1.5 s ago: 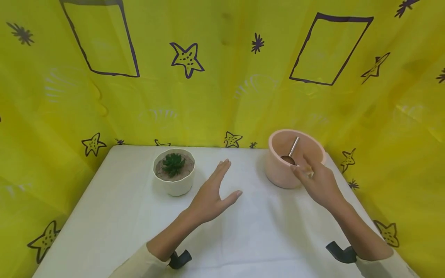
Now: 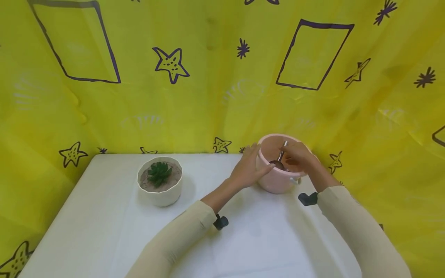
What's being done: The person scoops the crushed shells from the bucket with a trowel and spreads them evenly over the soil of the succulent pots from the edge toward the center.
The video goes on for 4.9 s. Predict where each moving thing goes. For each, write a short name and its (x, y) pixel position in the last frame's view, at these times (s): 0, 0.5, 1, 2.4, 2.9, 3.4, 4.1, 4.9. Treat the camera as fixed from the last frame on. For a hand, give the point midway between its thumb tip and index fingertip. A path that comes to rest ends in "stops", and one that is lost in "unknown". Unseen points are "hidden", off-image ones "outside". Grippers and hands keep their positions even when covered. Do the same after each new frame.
right hand: (284, 150) (282, 152) (288, 143) (293, 145) (295, 145) (293, 146) (291, 147) (287, 147)

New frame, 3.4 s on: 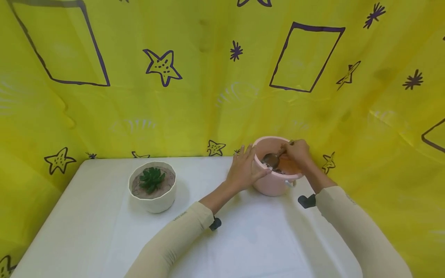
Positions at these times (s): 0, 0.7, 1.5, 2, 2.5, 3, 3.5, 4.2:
right hand: (287, 148) (285, 148) (281, 148) (278, 151) (278, 156) stops

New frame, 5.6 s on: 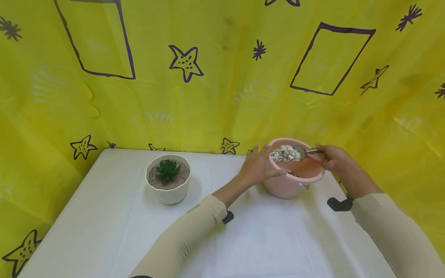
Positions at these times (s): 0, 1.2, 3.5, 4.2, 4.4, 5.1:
metal scoop trowel: (296, 153) (309, 152) hidden (222, 150) (219, 151) (204, 155)
scoopful of crushed shells: (286, 154) (299, 150) hidden (213, 152) (209, 154) (195, 159)
left hand: (282, 158) (282, 158) (202, 160) (174, 175) (172, 178) (167, 178)
right hand: (318, 147) (332, 149) unknown

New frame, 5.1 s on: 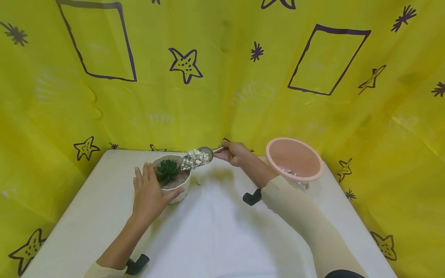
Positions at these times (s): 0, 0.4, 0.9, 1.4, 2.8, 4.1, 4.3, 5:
right hand: (223, 143) (224, 143) (222, 141) (222, 139) (223, 135) stops

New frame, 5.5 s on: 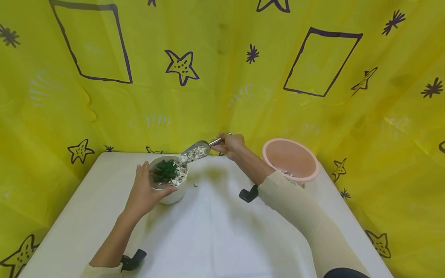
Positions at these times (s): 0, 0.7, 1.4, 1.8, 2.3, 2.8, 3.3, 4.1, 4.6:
scoopful of crushed shells: (193, 155) (192, 156) (192, 156) (193, 155) (192, 155) (192, 155) (192, 155) (185, 164) (185, 164)

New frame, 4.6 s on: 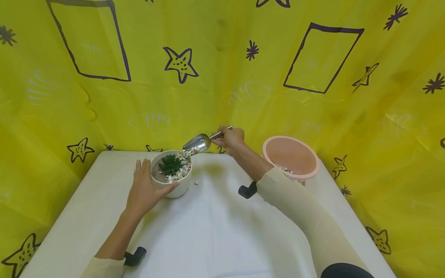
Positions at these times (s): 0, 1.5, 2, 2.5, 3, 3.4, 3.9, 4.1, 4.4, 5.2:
metal scoop trowel: (202, 142) (202, 141) (201, 139) (202, 139) (215, 136) (248, 138) (281, 140) (291, 141) (296, 143) (298, 148)
left hand: (164, 172) (165, 171) (165, 169) (165, 169) (165, 169) (168, 167) (194, 160) (211, 157) (231, 156) (272, 159)
right hand: (223, 128) (223, 127) (222, 126) (222, 125) (239, 122) (274, 125) (310, 129) (320, 131) (324, 134) (323, 137)

